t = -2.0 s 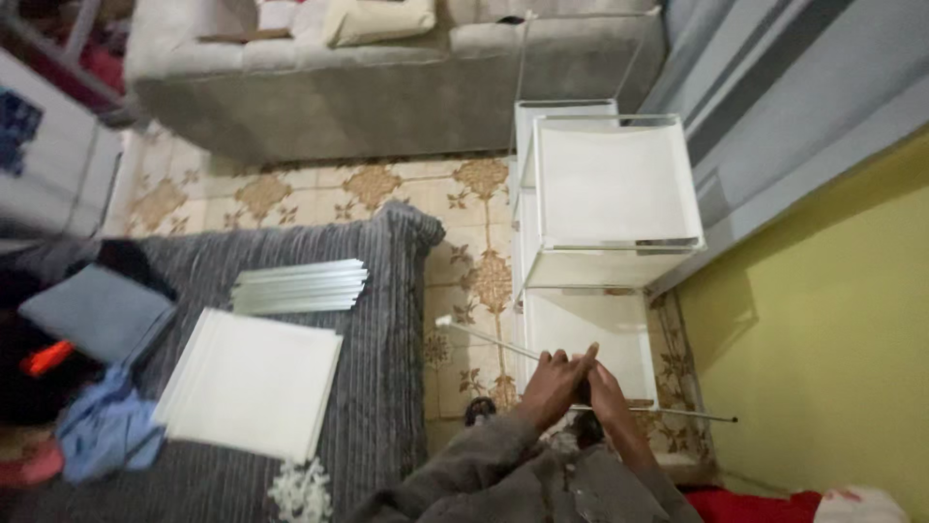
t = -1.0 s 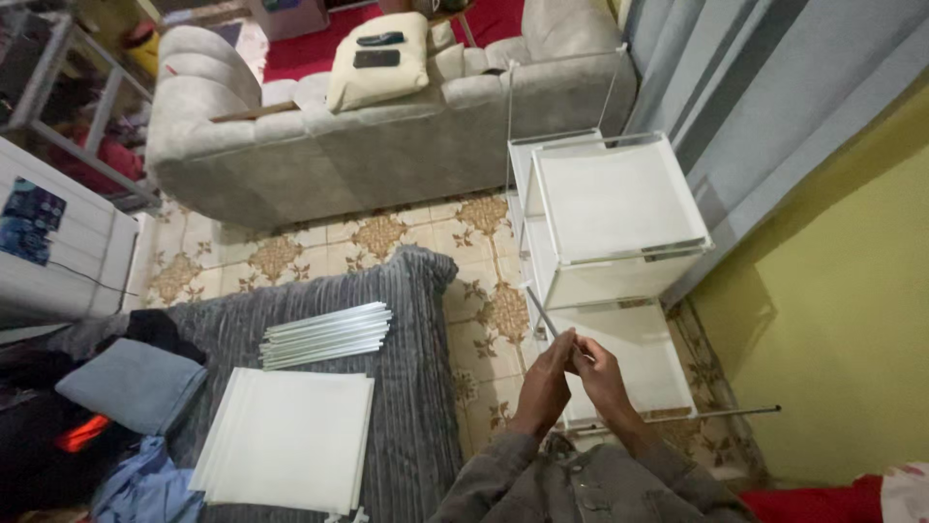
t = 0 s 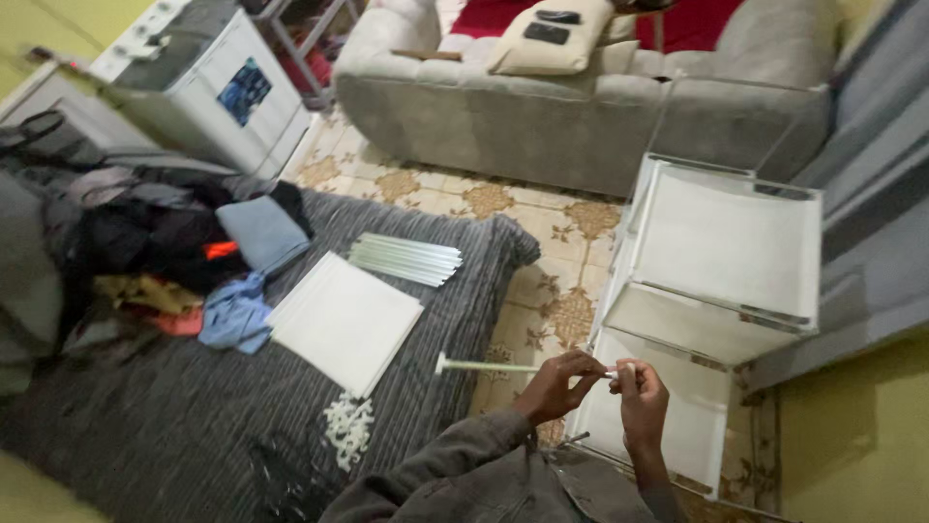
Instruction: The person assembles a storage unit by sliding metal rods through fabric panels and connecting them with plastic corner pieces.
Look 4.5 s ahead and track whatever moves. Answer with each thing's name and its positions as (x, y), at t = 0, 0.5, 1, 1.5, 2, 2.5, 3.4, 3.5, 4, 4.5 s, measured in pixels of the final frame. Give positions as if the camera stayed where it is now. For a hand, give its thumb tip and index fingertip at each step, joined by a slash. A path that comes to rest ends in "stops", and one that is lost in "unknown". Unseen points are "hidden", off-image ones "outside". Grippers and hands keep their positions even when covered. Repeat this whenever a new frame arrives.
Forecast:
metal rod with white end piece: (525, 369) (518, 352) (445, 375) (372, 396) (313, 420) (319, 408) (331, 388) (334, 388) (322, 398) (325, 393)
white plastic corner connector: (614, 373) (580, 379) (505, 395) (426, 444) (394, 445) (394, 414) (405, 407) (409, 412) hidden hidden
left hand: (598, 377)/(602, 372) (553, 375)/(550, 373) (473, 387)/(492, 389) (396, 423)/(412, 415) (340, 437)/(361, 415) (362, 404)/(380, 390) (342, 391)/(366, 396) (348, 396)/(371, 404) (348, 403)/(364, 422) (355, 396)/(369, 417)
right hand: (626, 366)/(618, 366) (576, 373)/(577, 372) (494, 398)/(495, 393) (435, 442)/(426, 440) (400, 431)/(384, 434) (404, 400)/(386, 402) (405, 391)/(404, 411) (400, 398)/(409, 423) (397, 422)/(391, 444) (381, 438)/(392, 453)

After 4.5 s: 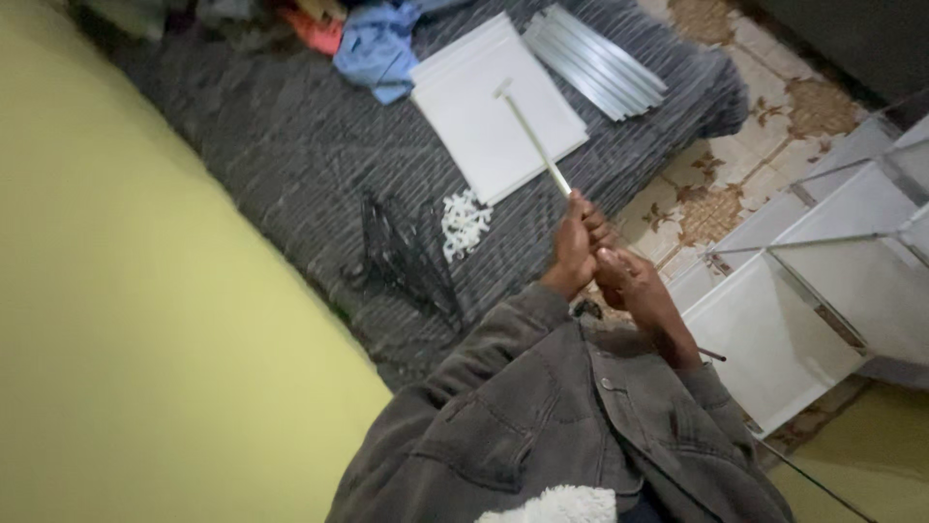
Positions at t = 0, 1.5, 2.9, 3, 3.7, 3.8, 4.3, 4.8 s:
metal rod with white end piece: (555, 173) (575, 212) (671, 265) (672, 266) (674, 255) (670, 253) (698, 249) (759, 237)
left hand: (574, 192)/(579, 221) (605, 247)/(616, 250) (620, 288)/(626, 274) (623, 285)/(626, 272) (618, 255)/(615, 259) (623, 261)/(616, 264) (617, 292)/(636, 275) (666, 288)/(681, 264)
right hand: (605, 255)/(607, 274) (627, 275)/(619, 266) (620, 279)/(611, 269) (620, 280)/(612, 269) (675, 270)/(650, 277) (680, 270)/(649, 273) (676, 250)/(655, 245) (734, 227)/(723, 252)

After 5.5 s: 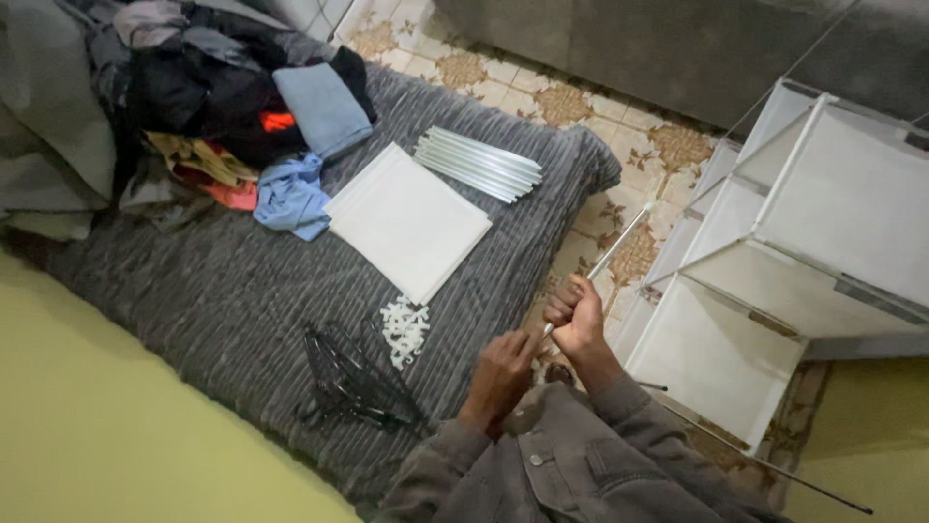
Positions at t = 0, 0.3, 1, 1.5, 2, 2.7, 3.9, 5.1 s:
metal rod with white end piece: (595, 270) (597, 275) (599, 272) (604, 261) (578, 247) (599, 263) (558, 288) (573, 309)
white plastic corner connector: (546, 331) (544, 335) (532, 351) (516, 340) (500, 336) hidden (509, 371) (480, 371)
left hand: (526, 353)/(537, 327) (542, 355)/(536, 325) (546, 344)/(543, 328) (517, 328)/(540, 343) (502, 319)/(506, 352) (537, 318)/(534, 334) (517, 352)/(510, 358) (485, 356)/(492, 362)
right hand: (577, 277)/(583, 302) (574, 278)/(581, 300) (582, 271)/(589, 292) (575, 265)/(581, 291) (547, 262)/(549, 282) (568, 256)/(579, 282) (543, 282)/(556, 301) (535, 309)/(536, 330)

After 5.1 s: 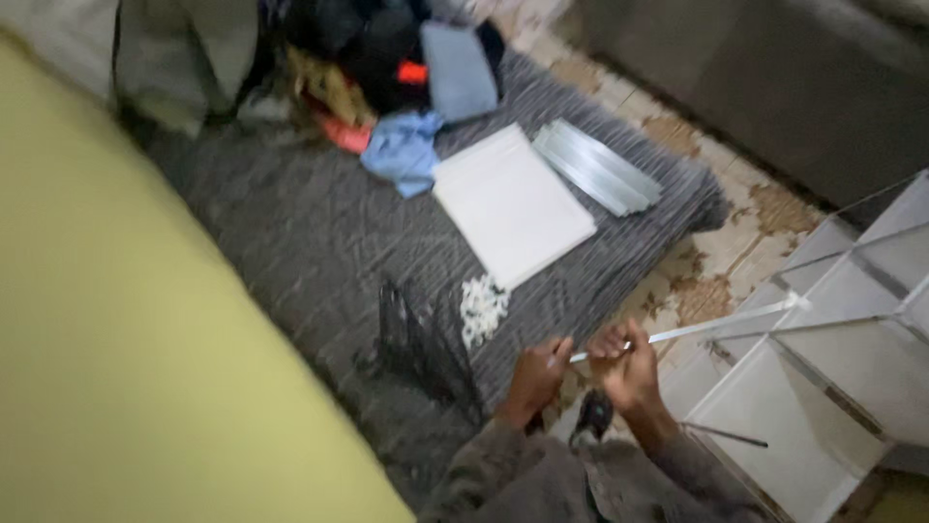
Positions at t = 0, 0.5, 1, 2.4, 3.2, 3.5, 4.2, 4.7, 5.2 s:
metal rod with white end piece: (679, 333) (666, 332) (700, 323) (687, 351) (701, 342) (696, 365) (669, 334) (652, 347) (698, 354)
white plastic corner connector: (557, 359) (580, 377) (589, 364) hidden hidden (585, 383) hidden hidden (580, 371)
left hand: (571, 346)/(570, 355) (598, 358)/(587, 357) (599, 341)/(599, 346) (619, 360)/(615, 363) (592, 363)/(592, 372) (589, 376)/(579, 377) (564, 362)/(560, 391) (570, 348)/(563, 358) (598, 349)/(588, 364)
right hand: (635, 319)/(630, 339) (630, 317)/(627, 337) (649, 303)/(650, 334) (651, 331)/(645, 351) (657, 330)/(645, 362) (630, 348)/(625, 363) (619, 327)/(618, 357) (604, 344)/(602, 353) (643, 338)/(641, 367)

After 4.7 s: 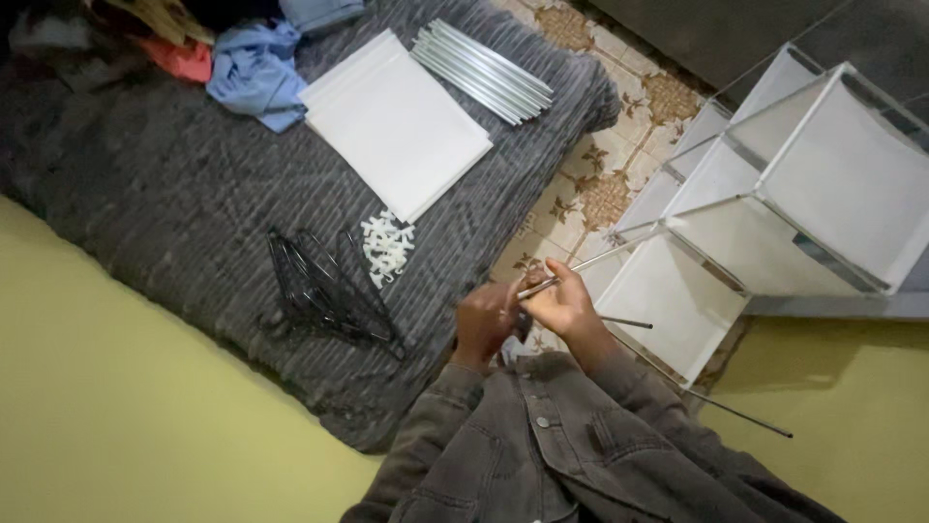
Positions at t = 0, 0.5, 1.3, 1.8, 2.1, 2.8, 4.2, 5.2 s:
metal rod with white end piece: (595, 259) (642, 262) (607, 223) (611, 235) (609, 231) (624, 217) (612, 217) (402, 270)
white plastic corner connector: hidden (523, 310) (508, 273) (519, 272) (524, 274) (510, 277) hidden hidden
left hand: (510, 284)/(506, 293) (538, 282)/(531, 298) (488, 281)/(477, 258) (512, 287)/(501, 259) (513, 285)/(508, 263) (493, 275)/(513, 276) (472, 280)/(483, 273) (366, 272)/(367, 274)
right hand: (547, 262)/(546, 274) (585, 251)/(587, 283) (553, 219)/(556, 243) (564, 224)/(566, 246) (566, 221)/(567, 242) (560, 221)/(562, 248) (571, 223)/(579, 237) (424, 262)/(404, 279)

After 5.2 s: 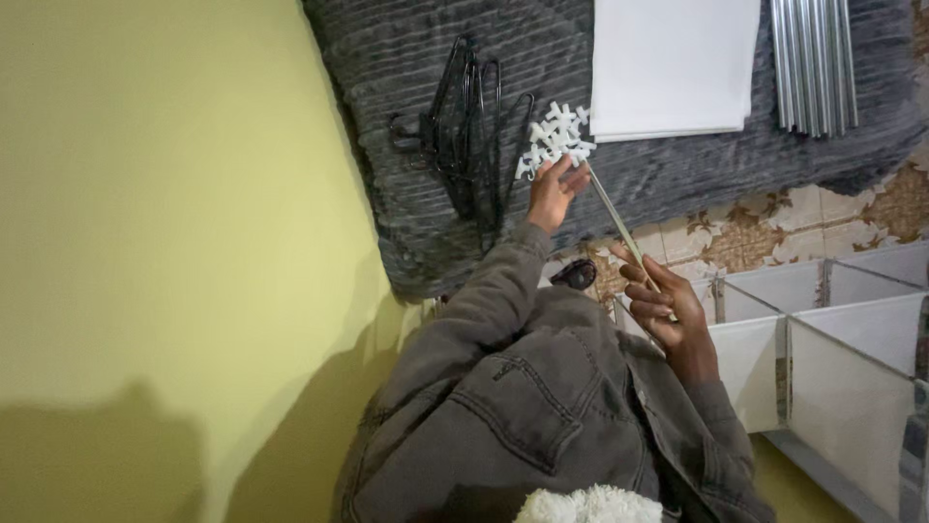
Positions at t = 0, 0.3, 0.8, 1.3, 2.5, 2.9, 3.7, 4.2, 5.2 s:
metal rod with white end piece: (627, 240) (623, 247) (669, 237) (751, 295) (773, 367) (728, 338) (753, 334) (727, 339) (709, 312)
left hand: (561, 164)/(551, 158) (575, 172)/(573, 166) (605, 178)/(612, 180) (719, 272)/(730, 268) (777, 374)/(794, 365) (804, 400)/(805, 382) (820, 415)/(841, 411) (825, 404)/(819, 390) (790, 388)/(793, 375)
right hand: (653, 259)/(620, 247) (639, 259)/(645, 286) (730, 276)/(727, 257) (741, 287)/(734, 288) (827, 384)/(805, 371) (845, 380)/(824, 366) (826, 397)/(819, 387) (848, 413)/(852, 401) (833, 414)/(826, 390)

